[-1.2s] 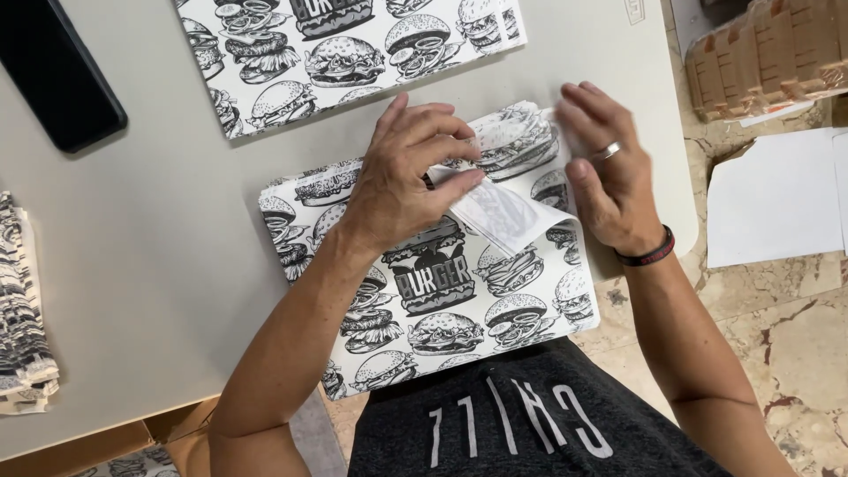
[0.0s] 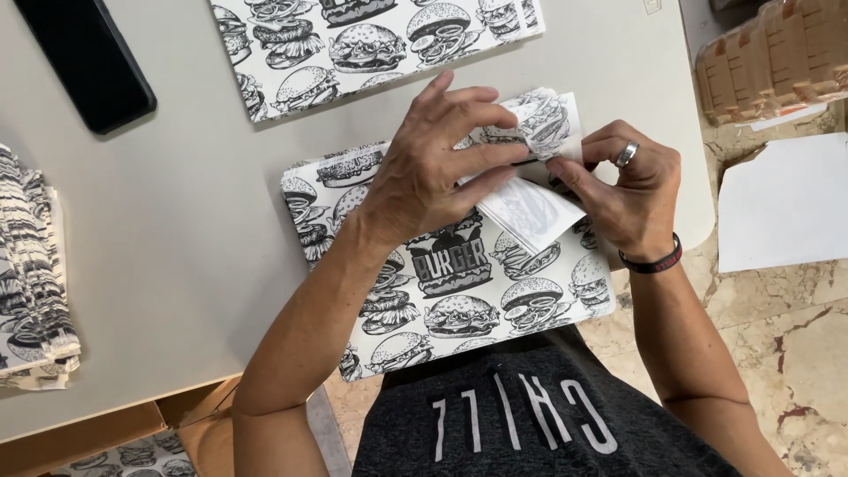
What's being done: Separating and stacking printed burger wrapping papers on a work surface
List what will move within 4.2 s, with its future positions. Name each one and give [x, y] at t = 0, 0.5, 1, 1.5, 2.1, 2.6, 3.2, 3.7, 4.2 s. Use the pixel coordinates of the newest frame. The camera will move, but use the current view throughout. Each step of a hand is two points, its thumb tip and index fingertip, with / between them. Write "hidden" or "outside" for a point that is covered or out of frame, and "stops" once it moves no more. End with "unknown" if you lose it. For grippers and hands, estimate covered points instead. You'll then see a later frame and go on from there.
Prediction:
bunch of burger-print wrapping sheets: [509, 217] [514, 222] [517, 220] [524, 222] [512, 221] [511, 214] [508, 200] [500, 224] [500, 225]
left hand: [514, 172]/[521, 149] [535, 186]/[515, 169] [528, 178]/[538, 162] [515, 206]/[523, 195] [510, 168]/[510, 141] [502, 164]/[494, 150] [495, 161]/[515, 115] [501, 173]/[482, 186] [504, 173]/[481, 186]
right hand: [548, 163]/[573, 168] [539, 181]/[570, 182] [572, 162]/[572, 160] [573, 143]/[573, 128] [562, 152]/[574, 159] [559, 161]/[588, 172] [584, 186]/[550, 190] [649, 132]/[636, 144] [687, 121]/[644, 165]

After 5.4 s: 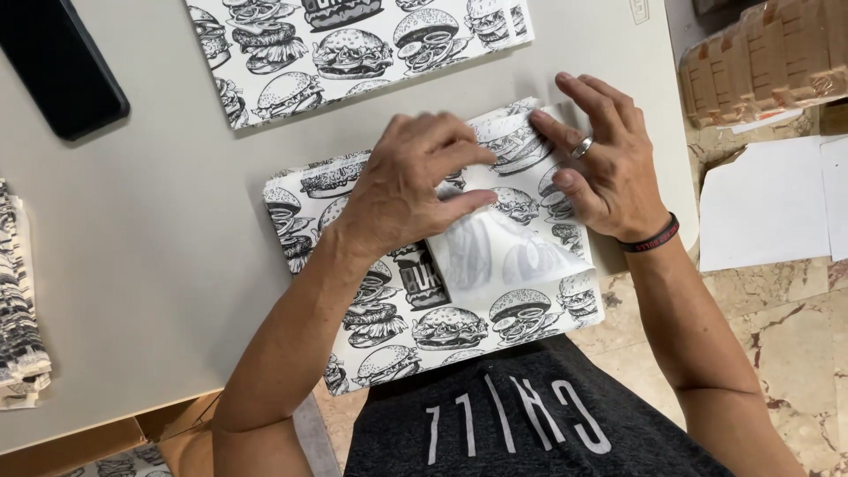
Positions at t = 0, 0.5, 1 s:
bunch of burger-print wrapping sheets: [485, 246] [487, 244] [494, 231]
left hand: [493, 197]/[491, 156] [487, 177]/[484, 127] [484, 168]/[475, 158]
right hand: [561, 178]/[534, 120] [580, 187]/[556, 107] [549, 178]/[592, 187]

